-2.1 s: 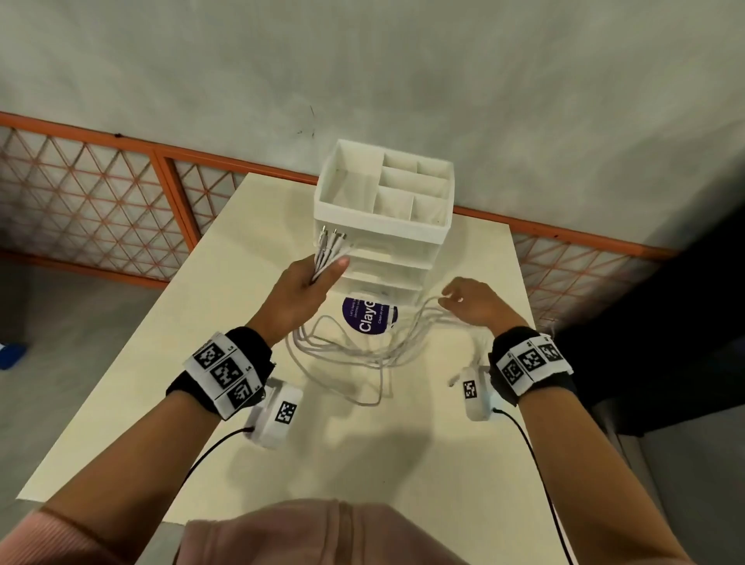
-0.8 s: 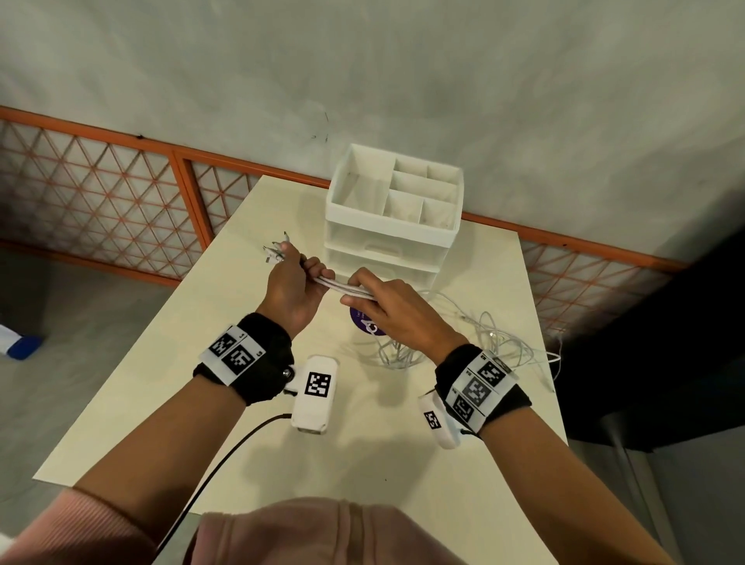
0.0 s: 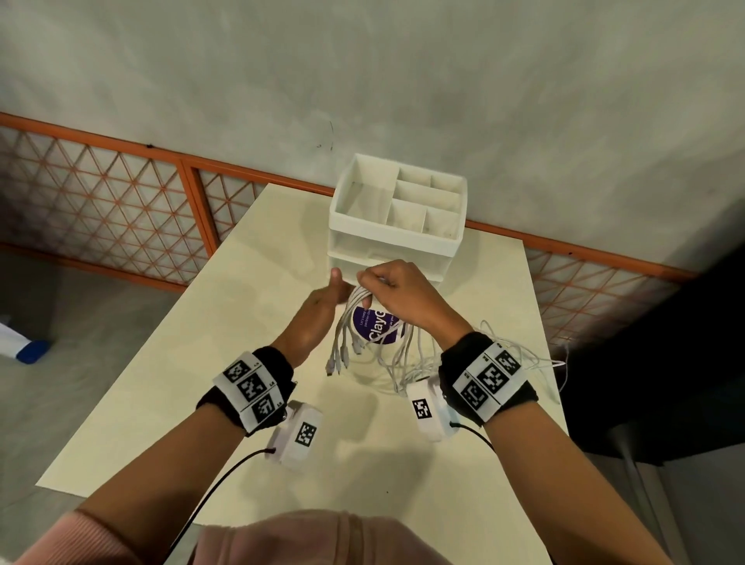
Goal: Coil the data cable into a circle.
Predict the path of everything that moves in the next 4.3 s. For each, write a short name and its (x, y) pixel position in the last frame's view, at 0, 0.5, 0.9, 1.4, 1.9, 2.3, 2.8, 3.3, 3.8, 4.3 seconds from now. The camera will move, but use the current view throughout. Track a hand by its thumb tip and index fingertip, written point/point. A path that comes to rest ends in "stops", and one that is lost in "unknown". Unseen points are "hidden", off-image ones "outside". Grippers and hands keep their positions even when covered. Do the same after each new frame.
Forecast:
bundle of white data cables: (384, 320) (394, 297) (378, 296) (365, 296) (330, 314) (344, 316) (357, 289) (362, 288) (380, 303) (385, 298)
left hand: (340, 267)/(368, 297) (328, 238)/(321, 274) (374, 274)/(381, 289) (337, 242)/(347, 260) (288, 223)/(301, 246) (341, 247)/(337, 272) (369, 257)/(384, 288) (380, 261)/(371, 292) (383, 269)/(384, 323) (391, 291)/(380, 323)
right hand: (361, 271)/(368, 306) (388, 271)/(402, 311) (380, 260)/(363, 279) (369, 269)/(358, 313) (348, 330)/(321, 332) (373, 291)/(366, 284) (364, 288)/(380, 270) (368, 288)/(392, 265) (377, 257)/(395, 288) (395, 222)/(412, 257)

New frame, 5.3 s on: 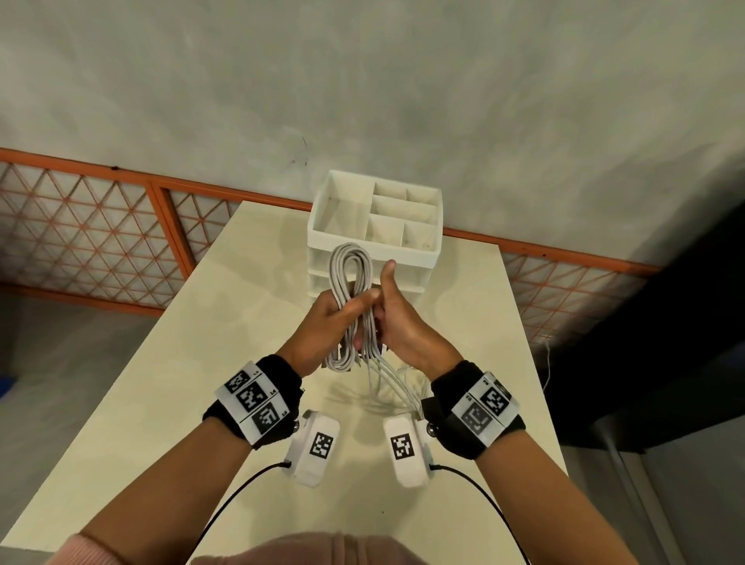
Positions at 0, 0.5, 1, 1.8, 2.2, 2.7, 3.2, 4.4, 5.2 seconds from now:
bundle of white data cables: (353, 306) (326, 285) (322, 294) (350, 293) (360, 310) (359, 329) (374, 336) (360, 309) (353, 309)
left hand: (375, 287)/(383, 323) (319, 259)/(324, 285) (311, 245)/(324, 264) (368, 263)/(377, 287) (378, 285)/(385, 323) (373, 287)/(373, 341) (409, 321)/(378, 353) (372, 284)/(381, 293) (366, 283)/(385, 310)
right hand: (385, 260)/(333, 299) (353, 310)/(343, 292) (336, 330)/(322, 295) (365, 312)/(371, 285) (359, 332)/(382, 270) (372, 285)/(400, 323) (374, 280)/(396, 298) (374, 302)/(370, 295) (354, 298)/(354, 298)

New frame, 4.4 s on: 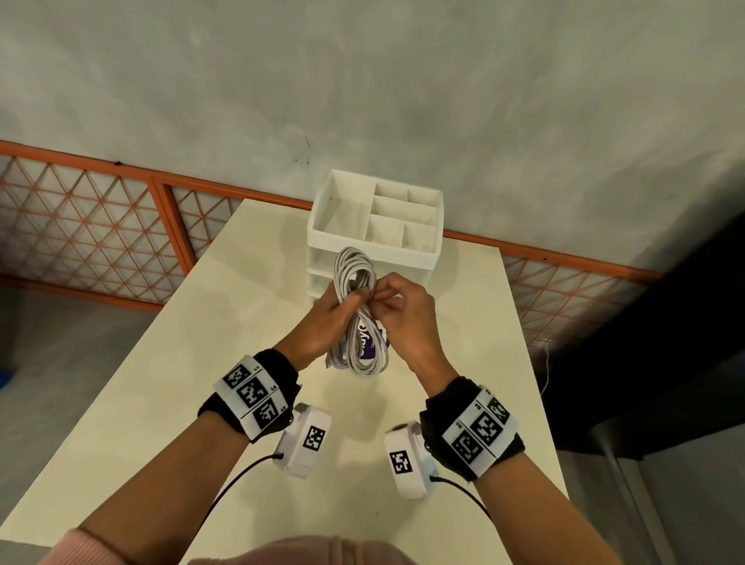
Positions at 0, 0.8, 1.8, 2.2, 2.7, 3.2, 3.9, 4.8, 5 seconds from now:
bundle of white data cables: (357, 310) (351, 310) (322, 286) (344, 301) (366, 317) (360, 333) (360, 338) (359, 341) (357, 353)
left hand: (370, 285)/(379, 294) (364, 284)/(383, 311) (324, 255)/(336, 273) (353, 274)/(360, 301) (382, 291)/(386, 314) (359, 261)/(363, 282) (358, 274)/(348, 297) (357, 274)/(347, 297) (361, 298)/(347, 309)
right hand: (372, 303)/(368, 296) (351, 299)/(352, 298) (351, 318)/(362, 316) (344, 348)/(344, 318) (350, 364)/(349, 352) (357, 380)/(370, 370) (350, 364)/(359, 348) (360, 363)/(364, 345) (365, 370)/(367, 347)

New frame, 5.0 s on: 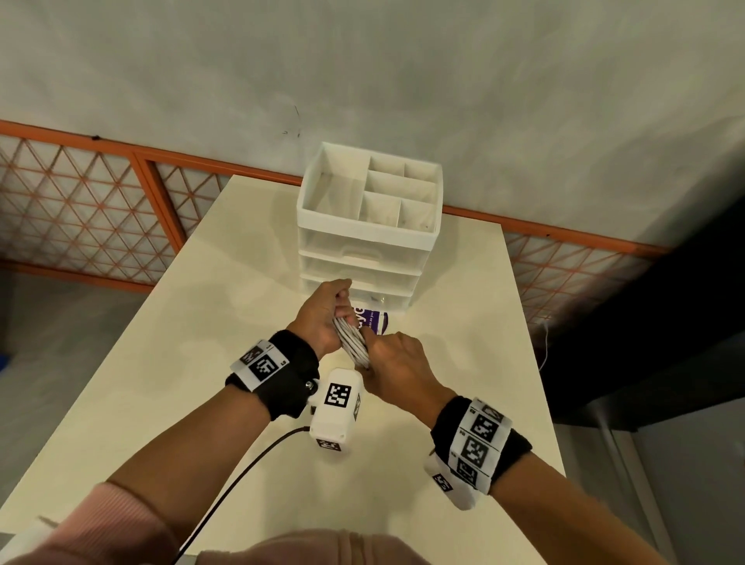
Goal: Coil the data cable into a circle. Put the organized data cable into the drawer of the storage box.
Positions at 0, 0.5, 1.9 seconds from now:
bundle of white data cables: (352, 340) (367, 340) (351, 295)
clear plastic drawer: (363, 298) (363, 298) (337, 308)
left hand: (354, 283)/(340, 295) (377, 289)/(363, 298) (336, 316)/(351, 330)
right hand: (360, 358)/(362, 333) (368, 359)/(377, 339) (356, 312)/(352, 304)

